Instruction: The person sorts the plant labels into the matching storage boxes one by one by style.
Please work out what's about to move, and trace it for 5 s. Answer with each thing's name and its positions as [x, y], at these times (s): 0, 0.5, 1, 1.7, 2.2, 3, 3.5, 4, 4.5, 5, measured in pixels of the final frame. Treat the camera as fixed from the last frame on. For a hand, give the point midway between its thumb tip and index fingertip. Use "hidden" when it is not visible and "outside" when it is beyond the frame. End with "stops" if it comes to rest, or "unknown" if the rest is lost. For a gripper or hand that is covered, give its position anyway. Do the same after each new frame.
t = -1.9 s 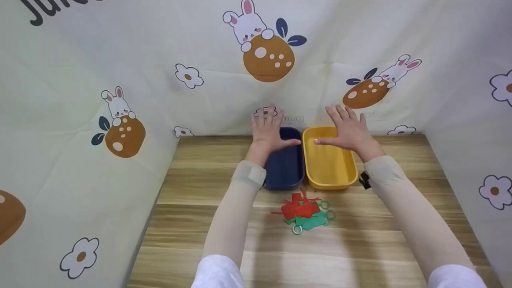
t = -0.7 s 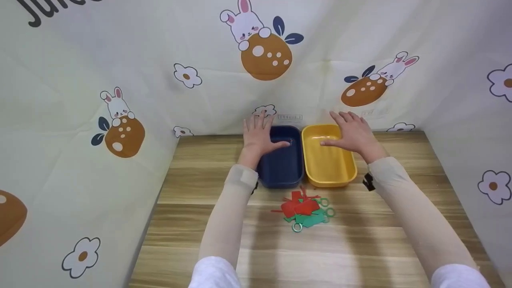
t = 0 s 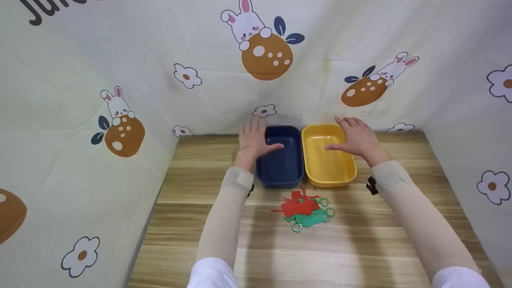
left hand: [271, 135] [268, 138] [264, 142] [262, 147] [262, 151] stops
right hand: [328, 135] [331, 138] [336, 143] [340, 147] [340, 150] [340, 153] [339, 152] [334, 153] [326, 157] [318, 165]

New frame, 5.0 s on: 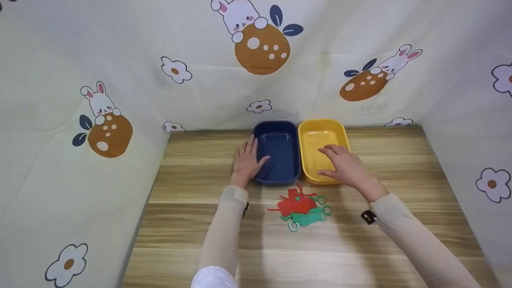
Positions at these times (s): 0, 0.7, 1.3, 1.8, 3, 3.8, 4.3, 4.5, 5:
right hand: [316, 164] [304, 192] [303, 208] [304, 217] stops

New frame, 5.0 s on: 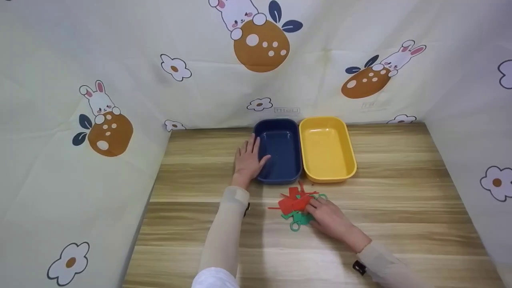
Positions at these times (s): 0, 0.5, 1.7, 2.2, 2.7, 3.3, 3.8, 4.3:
right hand: [305, 219] [306, 218] [305, 220] [304, 218] [304, 216] [304, 214] [305, 211] [305, 208]

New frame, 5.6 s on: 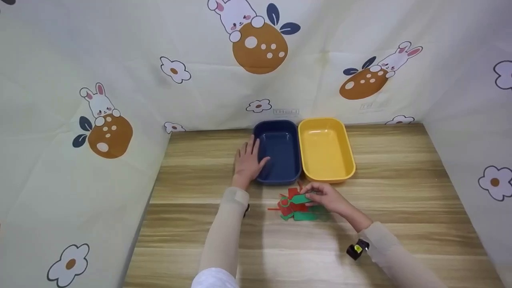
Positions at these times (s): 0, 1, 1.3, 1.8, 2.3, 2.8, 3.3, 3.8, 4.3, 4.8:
green plant label with ring: [298, 199] [293, 177] [291, 170] [289, 161] [279, 168] stops
right hand: [301, 197] [296, 176] [295, 169] [292, 163] [287, 164] [286, 165] [287, 168] [289, 174] [291, 186] [294, 194]

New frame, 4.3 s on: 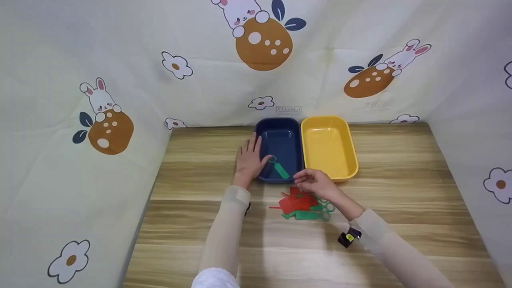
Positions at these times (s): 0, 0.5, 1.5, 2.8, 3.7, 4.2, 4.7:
right hand: [293, 185] [296, 193] [300, 204] [300, 213] stops

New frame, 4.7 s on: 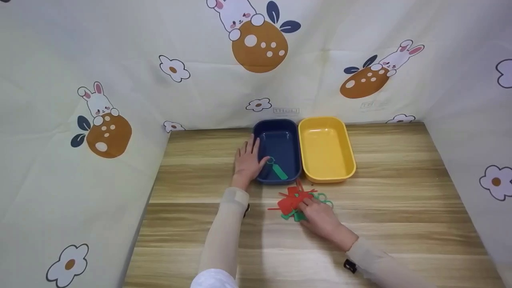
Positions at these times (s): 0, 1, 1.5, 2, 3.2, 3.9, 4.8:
green plant label with ring: [299, 216] [300, 215] [302, 210] [305, 204] [291, 161] [284, 156] [284, 162]
right hand: [297, 217] [300, 218] [300, 213] [299, 199] [290, 156] [281, 149] [281, 161]

